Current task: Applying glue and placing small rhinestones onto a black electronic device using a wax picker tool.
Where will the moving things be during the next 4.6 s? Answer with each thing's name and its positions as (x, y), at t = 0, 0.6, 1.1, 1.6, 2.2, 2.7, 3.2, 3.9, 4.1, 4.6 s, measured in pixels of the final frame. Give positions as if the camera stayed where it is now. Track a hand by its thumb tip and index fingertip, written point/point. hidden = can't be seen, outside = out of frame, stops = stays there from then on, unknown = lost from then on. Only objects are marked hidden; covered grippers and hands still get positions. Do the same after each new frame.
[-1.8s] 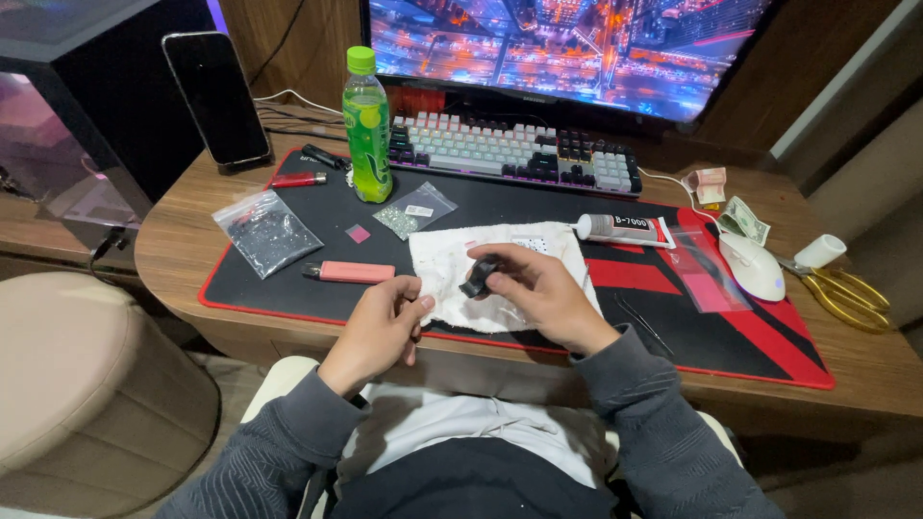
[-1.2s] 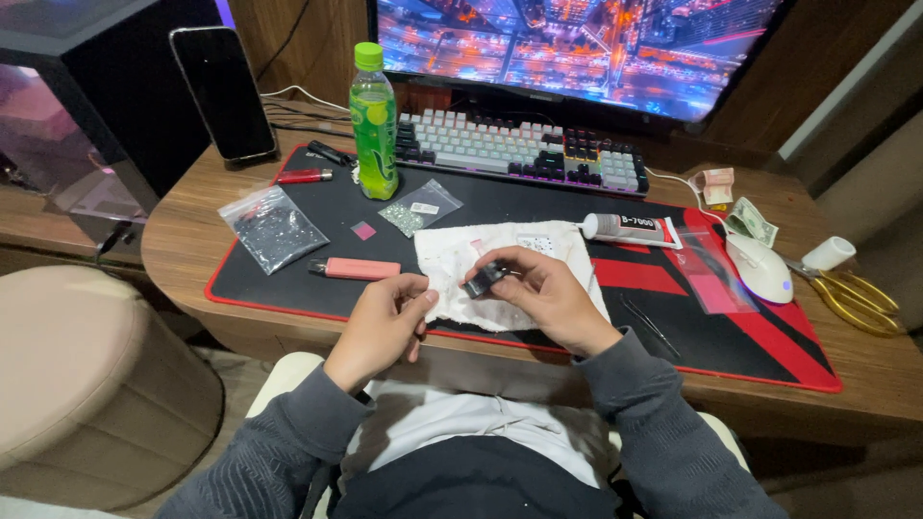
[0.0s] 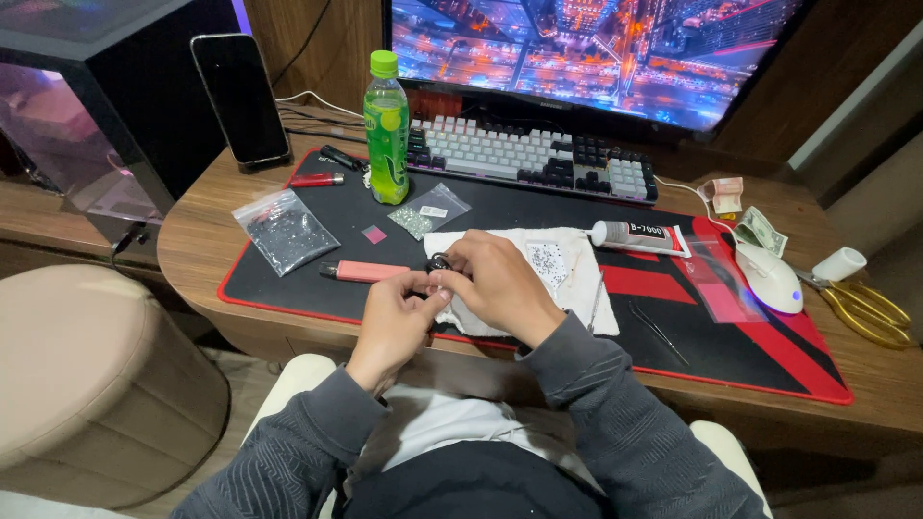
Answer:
small black electronic device: (438, 264) (440, 267) (459, 256) (503, 256) (605, 246) (633, 238) (656, 229) (562, 301) (547, 267) (577, 286)
white cloth: (531, 280) (539, 281) (544, 280) (525, 305) stops
left hand: (445, 293)/(443, 290) (446, 298)/(438, 307) (444, 298)/(442, 300) (438, 285)/(427, 266) (573, 281)/(578, 255) (599, 279)/(598, 261) (513, 228)/(486, 250) (579, 295)/(589, 270) (569, 255)/(549, 248) (579, 272)/(576, 275)
right hand: (437, 276)/(446, 266) (440, 277)/(450, 265) (458, 264)/(468, 257) (512, 253)/(489, 250) (602, 274)/(575, 237) (611, 255)/(619, 230) (667, 253)/(644, 184) (577, 285)/(549, 244) (597, 256)/(556, 228) (591, 301)/(596, 277)

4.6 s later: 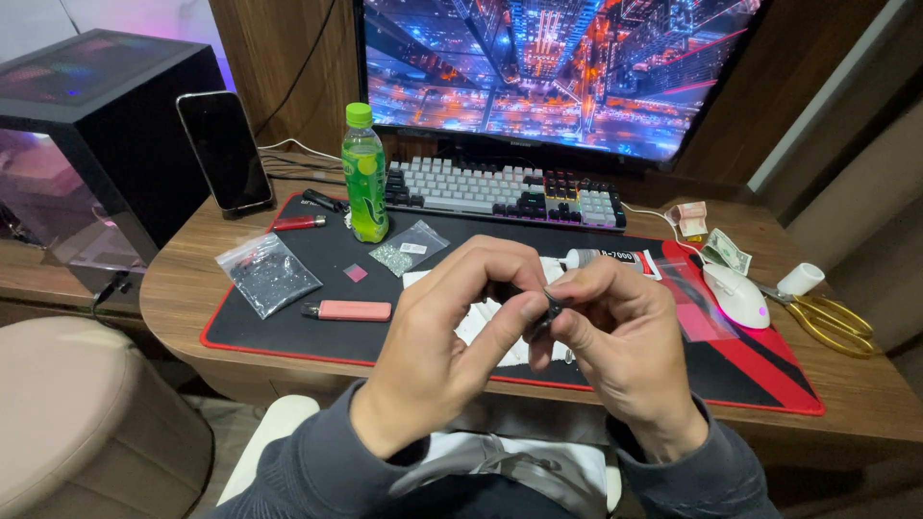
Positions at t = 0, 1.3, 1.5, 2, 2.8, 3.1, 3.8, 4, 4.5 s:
small black electronic device: (537, 310) (513, 326) (508, 336) (550, 316) (567, 315) (559, 288) (551, 279) (543, 263) (557, 284)
left hand: (532, 296)/(532, 299) (545, 293)/(517, 320) (504, 274)/(510, 311) (528, 318)/(531, 267) (529, 346)/(569, 266) (525, 333)/(546, 239) (519, 290)/(534, 251) (515, 289)/(515, 253) (536, 308)/(533, 283)
right hand: (553, 323)/(557, 301) (538, 342)/(564, 337) (524, 351)/(533, 336) (572, 324)/(539, 279) (589, 325)/(585, 318) (582, 296)/(573, 326) (579, 290)/(542, 275) (595, 268)/(538, 250) (550, 303)/(575, 250)

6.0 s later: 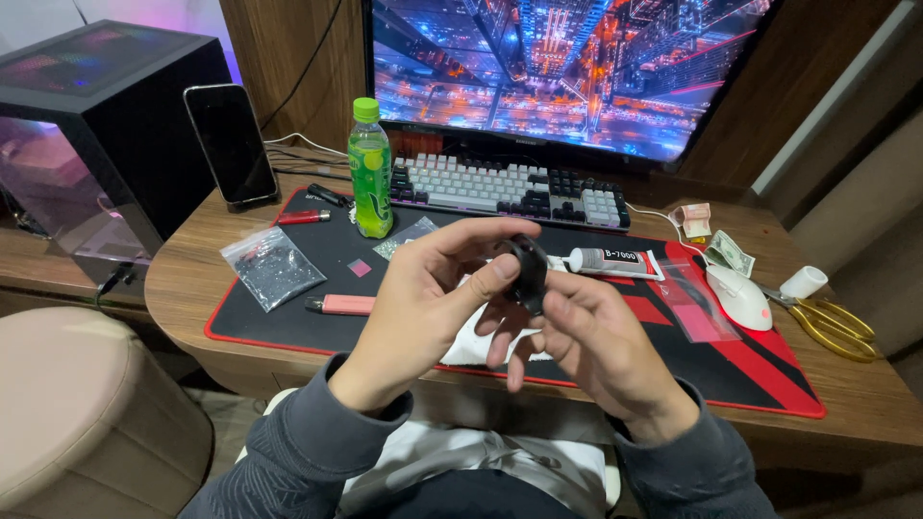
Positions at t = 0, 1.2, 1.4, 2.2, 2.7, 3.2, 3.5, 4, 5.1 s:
small black electronic device: (525, 272) (454, 313) (454, 304) (487, 325) (577, 306) (579, 329) stops
B-7000 glue tube: (614, 262) (605, 261) (607, 251) (675, 266) (810, 255) (820, 280) (806, 296) (788, 309) (772, 315)
left hand: (517, 263)/(536, 235) (458, 289)/(476, 276) (473, 315)/(470, 277) (511, 358)/(506, 301) (613, 376)/(597, 259) (620, 390)/(601, 275) (616, 383)/(597, 277) (616, 379)/(602, 277) (600, 360)/(600, 274)
right hand: (544, 300)/(499, 306) (608, 276)/(594, 243) (606, 271)/(597, 234) (632, 274)/(647, 200) (821, 292)/(710, 276) (765, 302)/(688, 259) (721, 320)/(671, 285) (682, 328)/(657, 293) (654, 339)/(646, 303)

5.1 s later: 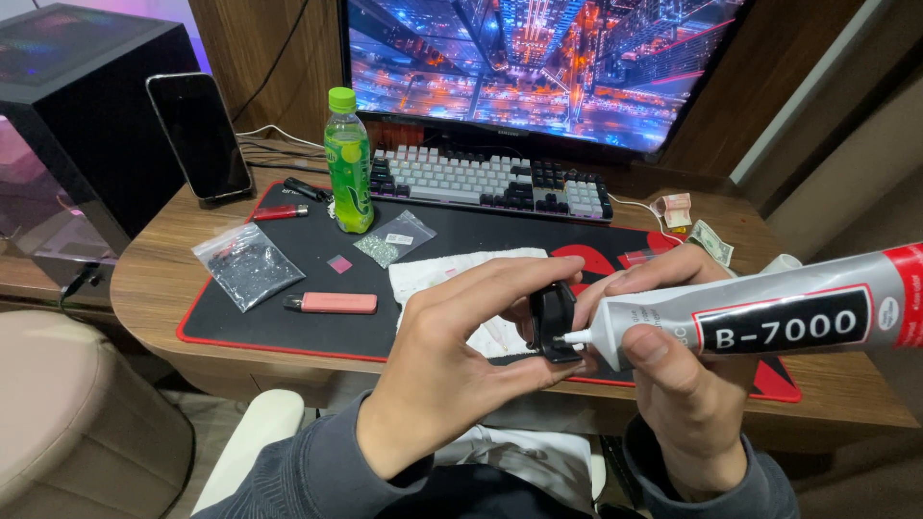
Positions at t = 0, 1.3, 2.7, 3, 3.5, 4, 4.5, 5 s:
right hand: (636, 336)/(627, 298) (629, 335)/(627, 299) (617, 343)/(619, 299) (617, 343)/(622, 300) (614, 340)/(620, 300) (612, 337)/(624, 297) (619, 334)/(628, 287) (627, 330)/(627, 293)

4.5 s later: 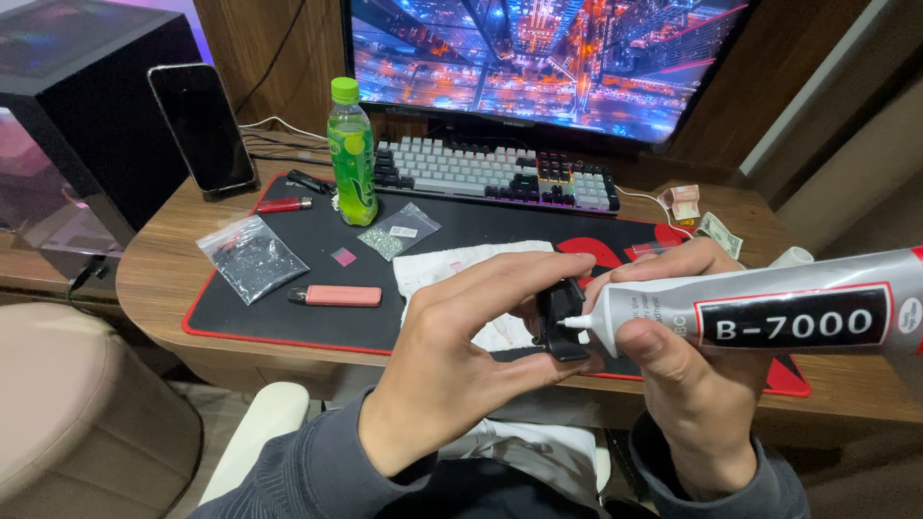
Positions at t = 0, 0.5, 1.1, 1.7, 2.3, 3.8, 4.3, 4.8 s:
small black electronic device: (562, 319) (562, 313) (562, 314) (564, 314) (554, 306) (416, 328) (418, 329) (423, 334)
B-7000 glue tube: (761, 308) (759, 309) (761, 307) (765, 308) (799, 270) (608, 232) (606, 266) (648, 278)
left hand: (595, 357)/(588, 267) (599, 360)/(584, 262) (600, 364)/(583, 262) (601, 365)/(584, 262) (599, 360)/(578, 251) (441, 343)/(422, 299) (445, 347)/(426, 302) (451, 353)/(432, 307)
right hand: (627, 330)/(636, 282) (635, 327)/(636, 288) (632, 323)/(639, 289) (636, 325)/(640, 286) (740, 260)/(679, 243) (587, 253)/(601, 243) (590, 252)/(579, 237) (548, 280)/(544, 282)

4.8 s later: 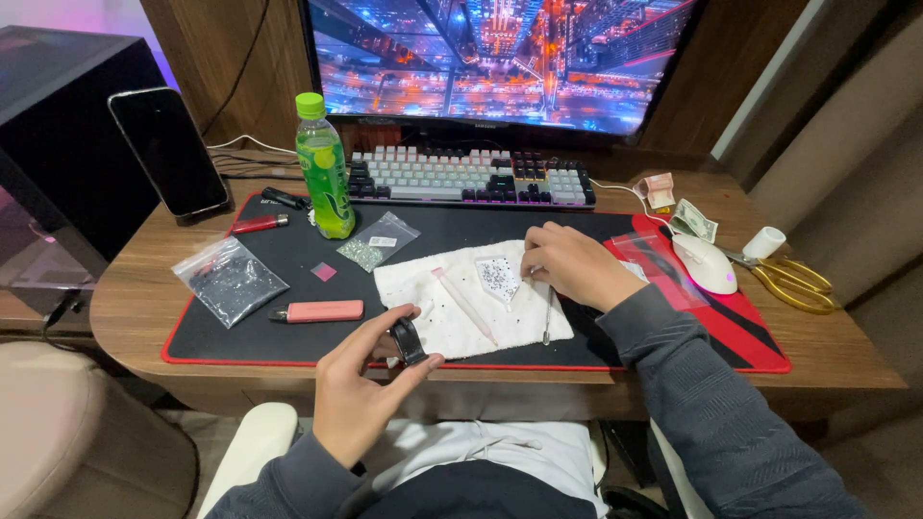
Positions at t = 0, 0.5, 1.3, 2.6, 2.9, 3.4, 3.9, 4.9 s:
small black electronic device: (407, 342) (467, 295) (563, 328) (567, 336) (567, 338) (571, 340) stops
cotton swab: (528, 277) (549, 234) (597, 345) (599, 340) (594, 357) (598, 353) (600, 362) (607, 350)
left hand: (437, 359)/(414, 314) (509, 327)/(474, 256) (606, 420)/(564, 266) (610, 426)/(572, 272) (611, 428)/(574, 273) (612, 430)/(579, 278) (612, 432)/(580, 279) (615, 438)/(583, 282)
right hand: (531, 277)/(527, 279) (558, 243)/(552, 236) (628, 339)/(636, 320) (628, 335)/(638, 319) (628, 351)/(631, 329) (633, 346)/(638, 328) (637, 357)/(637, 338) (639, 341)/(648, 325)

